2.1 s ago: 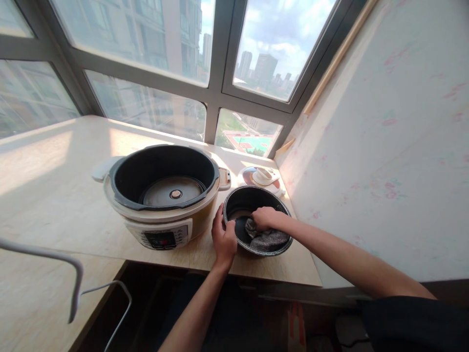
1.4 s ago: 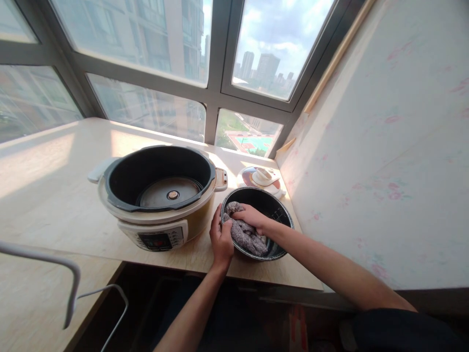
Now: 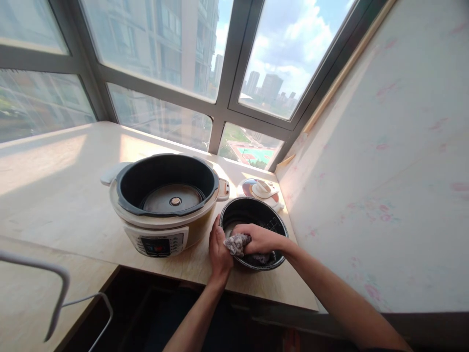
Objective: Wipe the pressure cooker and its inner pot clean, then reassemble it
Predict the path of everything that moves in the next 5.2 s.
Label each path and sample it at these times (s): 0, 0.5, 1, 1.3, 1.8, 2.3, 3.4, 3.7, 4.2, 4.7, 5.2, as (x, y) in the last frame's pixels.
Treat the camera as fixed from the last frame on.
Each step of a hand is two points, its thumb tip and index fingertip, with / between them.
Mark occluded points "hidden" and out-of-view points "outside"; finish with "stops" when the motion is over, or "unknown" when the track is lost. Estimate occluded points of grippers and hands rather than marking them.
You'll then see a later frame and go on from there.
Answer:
gray mottled cloth: (242, 246) (277, 254) (316, 283) (310, 280) (281, 265) (288, 275) (318, 237) (324, 249) (317, 247) (309, 262) (296, 267)
gold inner pot with black lining: (253, 234) (253, 233) (255, 234) (255, 234) (257, 231) (256, 231) (265, 242) (269, 248) (266, 247) (258, 251) (252, 250)
left hand: (219, 228)/(222, 216) (220, 226)/(224, 218) (229, 238)/(226, 225) (279, 271)/(282, 261) (265, 258)/(271, 265) (262, 235)/(267, 238) (256, 241)/(253, 248) (246, 233)/(242, 242) (242, 223)/(238, 231) (274, 242)/(265, 245) (261, 215)/(253, 237)
right hand: (247, 251)/(235, 246) (288, 256)/(276, 252) (325, 281)/(331, 274) (316, 278)/(319, 271) (270, 268)/(290, 245) (285, 276)/(291, 263) (312, 238)/(309, 228) (325, 259)/(308, 230) (319, 253)/(301, 223) (308, 268)/(292, 236) (286, 269)/(289, 238)

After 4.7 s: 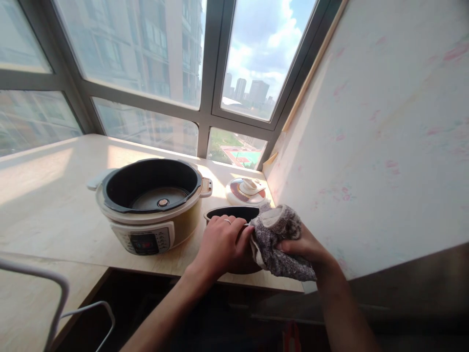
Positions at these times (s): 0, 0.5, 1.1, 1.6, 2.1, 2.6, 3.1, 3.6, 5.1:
gray mottled cloth: (278, 241) (268, 246) (288, 225) (286, 227) (271, 241) (251, 251) (265, 250) (280, 226) (245, 263)
left hand: (249, 228)/(243, 232) (238, 206)/(233, 227) (219, 204)/(213, 225) (214, 202)/(209, 218) (206, 211)/(214, 227) (230, 214)/(219, 238) (215, 207)/(211, 230) (212, 205)/(206, 223) (230, 214)/(214, 239)
right hand: (276, 245)/(265, 221) (259, 249)/(262, 223) (283, 223)/(284, 214) (285, 231)/(277, 213) (268, 244)/(260, 221) (247, 255)/(244, 228) (269, 258)/(262, 220) (285, 227)/(276, 215) (253, 277)/(252, 233)

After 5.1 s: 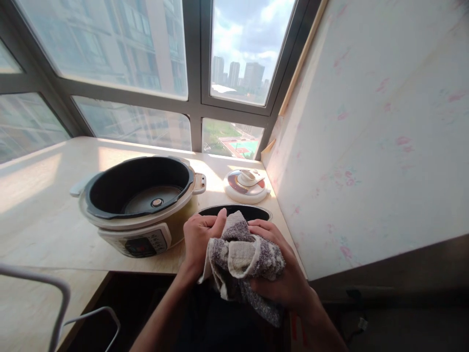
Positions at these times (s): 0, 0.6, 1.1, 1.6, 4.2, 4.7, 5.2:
gray mottled cloth: (242, 262) (286, 223) (266, 245) (263, 255) (291, 253) (292, 254) (303, 248)
gold inner pot with black lining: (234, 239) (236, 234) (237, 224) (237, 217) (238, 223) (236, 228) (235, 229)
left hand: (224, 211)/(209, 239) (208, 212)/(206, 236) (199, 207)/(195, 225) (202, 207)/(200, 218) (225, 231)/(219, 252) (226, 240)/(217, 262) (207, 243)/(204, 219)
right hand: (251, 275)/(248, 231) (284, 219)/(284, 212) (262, 235)/(261, 230) (257, 264)/(273, 244) (281, 248)/(284, 230) (286, 249)/(285, 234) (306, 243)/(302, 237)

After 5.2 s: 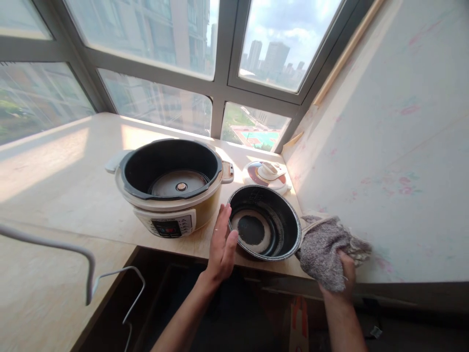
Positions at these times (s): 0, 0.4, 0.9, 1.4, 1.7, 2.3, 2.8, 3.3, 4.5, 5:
gray mottled cloth: (329, 250) (296, 209) (248, 224) (275, 247) (262, 226) (265, 247) (258, 221) (253, 235) (304, 228) (306, 244)
left hand: (234, 233)/(233, 209) (240, 234)/(226, 209) (225, 239)/(217, 209) (242, 233)/(223, 207) (242, 233)/(227, 207) (241, 232)/(228, 208) (240, 231)/(229, 207) (241, 231)/(230, 208) (240, 231)/(230, 208) (249, 225)/(240, 201)
right hand: (334, 246)/(329, 239) (293, 206)/(298, 196) (242, 224)/(237, 207) (282, 248)/(263, 247) (264, 221)/(262, 213) (245, 240)/(242, 239) (251, 213)/(247, 212) (246, 237)/(237, 232) (297, 231)/(306, 221) (297, 233)/(302, 228)

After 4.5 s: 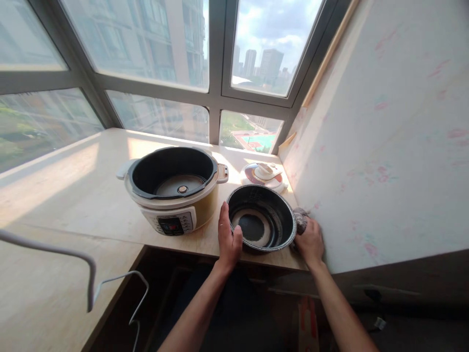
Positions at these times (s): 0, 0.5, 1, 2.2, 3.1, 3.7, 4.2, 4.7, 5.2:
gray mottled cloth: (301, 224) (304, 239) (307, 244) (334, 245) (265, 223) (180, 195) (131, 153) (168, 159) (188, 175)
gold inner pot with black lining: (260, 219) (268, 217) (271, 213) stops
left hand: (237, 226)/(227, 205) (245, 221)/(236, 200) (253, 218)/(244, 198) (253, 217)/(246, 199) (239, 219)/(239, 206) (198, 214)/(179, 179) (140, 146)/(120, 134) (174, 160)/(170, 147) (188, 175)/(189, 169)
right hand: (294, 227)/(303, 217) (294, 229)/(299, 225) (299, 237)/(309, 238) (340, 245)/(337, 239) unknown

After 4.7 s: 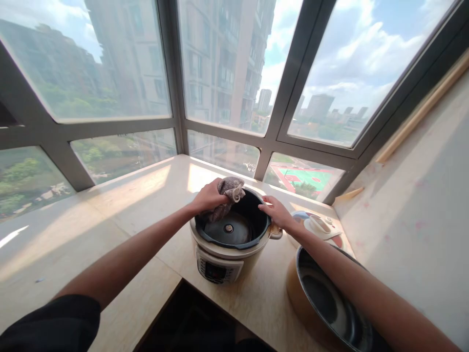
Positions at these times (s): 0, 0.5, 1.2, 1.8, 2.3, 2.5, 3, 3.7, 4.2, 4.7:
gray mottled cloth: (226, 197) (237, 212) (225, 234) (226, 227) (245, 221) (238, 235) (222, 235) (231, 228) (234, 223) (227, 243)
left hand: (231, 199)/(230, 186) (238, 213)/(238, 206) (230, 235)/(246, 245) (219, 223)/(233, 224) (246, 221)/(249, 217) (247, 235)/(254, 232) (218, 231)/(228, 235) (231, 221)/(240, 222) (234, 222)/(243, 219) (229, 240)/(241, 253)

